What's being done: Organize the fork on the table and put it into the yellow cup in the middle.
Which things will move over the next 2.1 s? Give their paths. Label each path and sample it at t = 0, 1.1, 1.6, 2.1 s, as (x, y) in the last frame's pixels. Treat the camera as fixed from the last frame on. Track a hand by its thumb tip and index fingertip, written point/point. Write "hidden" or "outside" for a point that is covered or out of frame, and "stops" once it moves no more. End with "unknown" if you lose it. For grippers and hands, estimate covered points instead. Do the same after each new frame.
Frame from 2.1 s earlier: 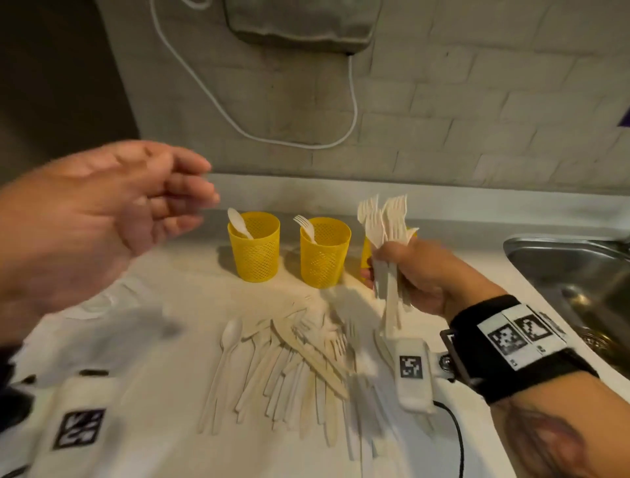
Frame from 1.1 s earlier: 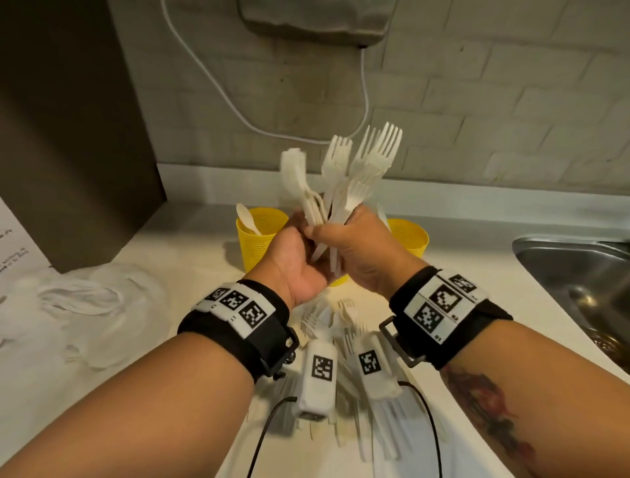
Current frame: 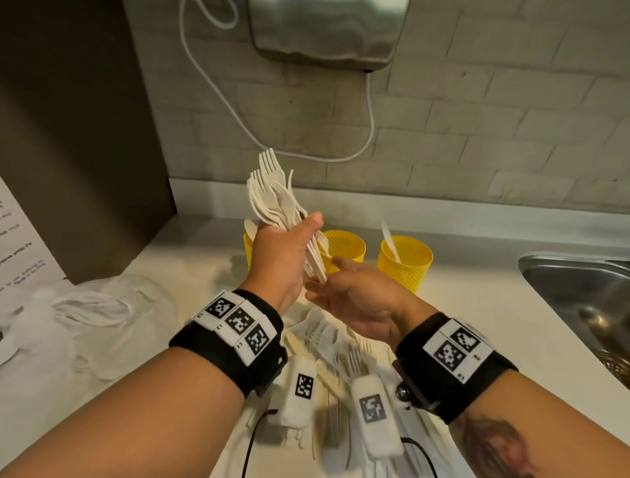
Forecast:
bunch of white plastic forks: (282, 212) (319, 233) (350, 224) (382, 173)
left hand: (319, 216)/(311, 212) (333, 265)/(340, 254) (324, 252)/(331, 250) (300, 249)/(300, 260)
right hand: (317, 291)/(317, 263) (330, 233)/(314, 237) (335, 228)/(315, 236) (361, 174)/(359, 175)

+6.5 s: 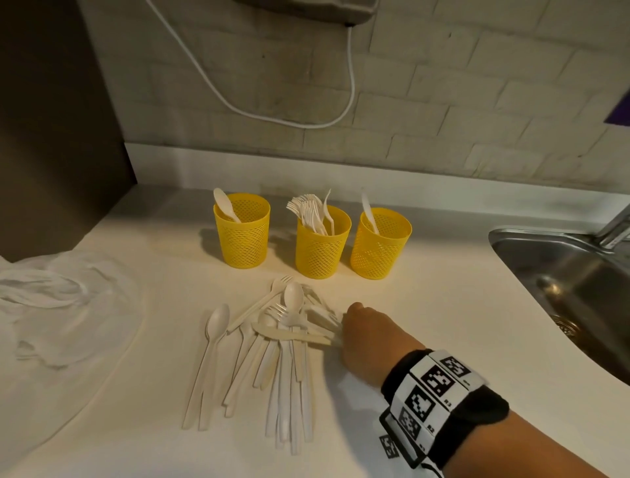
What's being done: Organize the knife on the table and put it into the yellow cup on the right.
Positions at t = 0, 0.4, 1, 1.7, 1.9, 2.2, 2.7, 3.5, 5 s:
bunch of white plastic knives: hidden hidden hidden (334, 105) (346, 112) (319, 126) (303, 154) (261, 132) (283, 181)

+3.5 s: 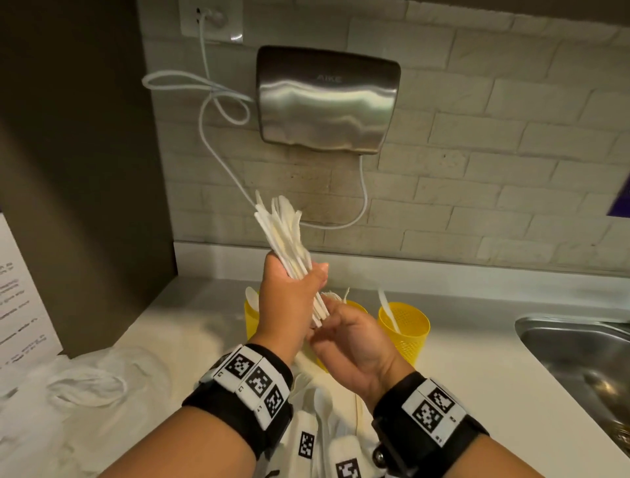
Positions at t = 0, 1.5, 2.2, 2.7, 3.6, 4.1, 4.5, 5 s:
bunch of white plastic knives: (290, 251) (307, 291) (311, 289) (310, 290) (294, 282) (290, 303) (296, 302) (318, 287)
small bunch of white plastic forks: hidden (339, 270) (349, 268) (344, 270) (345, 276) (375, 262) (343, 309) hidden
left hand: (327, 264)/(307, 256) (325, 316)/(330, 308) (336, 310)/(340, 302) (331, 310)/(339, 322) (318, 308)/(326, 301) (309, 323)/(307, 326) (317, 332)/(315, 332) (326, 340)/(332, 322)
right hand: (317, 330)/(292, 287) (320, 291)/(309, 289) (321, 290)/(311, 294) (322, 277)/(308, 288) (332, 276)/(317, 287) (367, 283)/(360, 265) (334, 312)/(355, 280) (300, 313)/(306, 317)

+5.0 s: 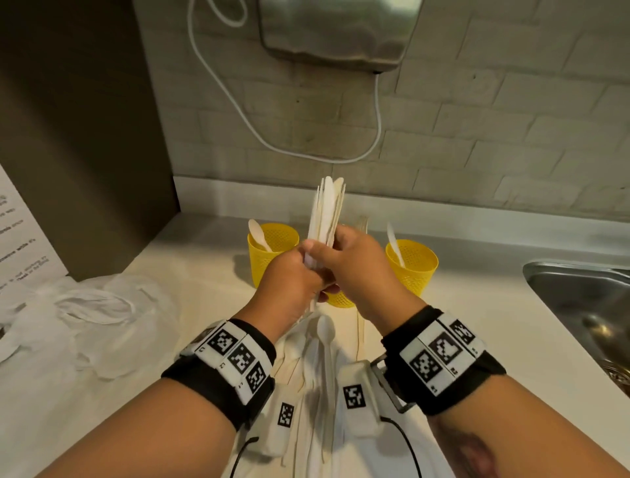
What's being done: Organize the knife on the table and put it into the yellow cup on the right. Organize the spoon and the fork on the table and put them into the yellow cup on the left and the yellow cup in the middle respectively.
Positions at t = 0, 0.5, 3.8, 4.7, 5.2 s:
bunch of white plastic knives: (324, 225) (333, 227) (396, 252) stops

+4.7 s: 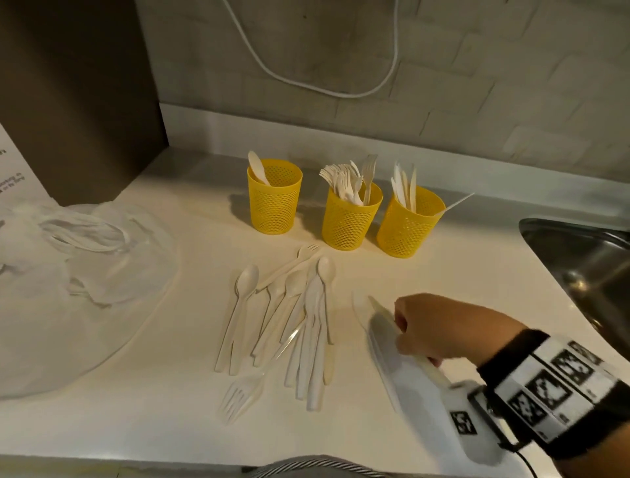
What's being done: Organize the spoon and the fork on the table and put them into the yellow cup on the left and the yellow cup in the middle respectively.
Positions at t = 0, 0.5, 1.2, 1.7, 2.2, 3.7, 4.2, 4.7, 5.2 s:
bunch of mixed plastic cutlery: (290, 320) (290, 320) (290, 320) (310, 300) (316, 280) (324, 273) (320, 254) (318, 249) (349, 246)
white plastic fork: (261, 375) (261, 375) (261, 375) (313, 409) (344, 411) hidden hidden hidden (315, 238)

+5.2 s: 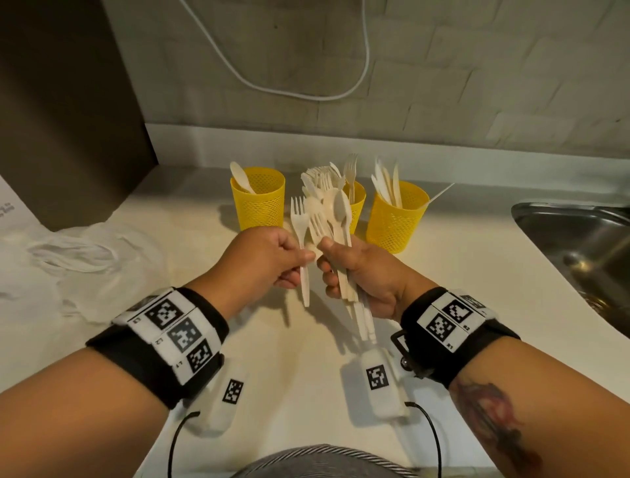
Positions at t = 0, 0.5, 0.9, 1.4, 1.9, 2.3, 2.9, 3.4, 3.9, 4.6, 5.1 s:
bunch of mixed plastic cutlery: (338, 246) (342, 191) (367, 98) (349, 147) (332, 156) (295, 208) (276, 197) (274, 200) (260, 199) (227, 211) (200, 222)
small bunch of white plastic spoons: hidden hidden hidden hidden hidden hidden (325, 182) (324, 190) (325, 193) (277, 111) (266, 145)
white plastic fork: (301, 241) (322, 216) hidden hidden hidden hidden hidden hidden hidden hidden hidden
left hand: (313, 251)/(301, 258) (311, 217)/(312, 212) (308, 174)/(338, 170) (313, 174)/(334, 167) (316, 154)/(341, 169) (317, 204)/(323, 196) (308, 202)/(315, 188) (308, 207)/(305, 185) (298, 207)/(283, 194) (252, 214)/(248, 211) (224, 218)/(225, 219)
right hand: (319, 241)/(318, 244) (324, 201)/(322, 199) (318, 134)/(333, 108) (305, 186)/(309, 161) (303, 171)/(301, 174) (289, 223)/(304, 205) (305, 185)/(296, 186) (312, 196)/(297, 184) (309, 201)/(295, 200) (258, 116)/(254, 113) (247, 156)/(257, 150)

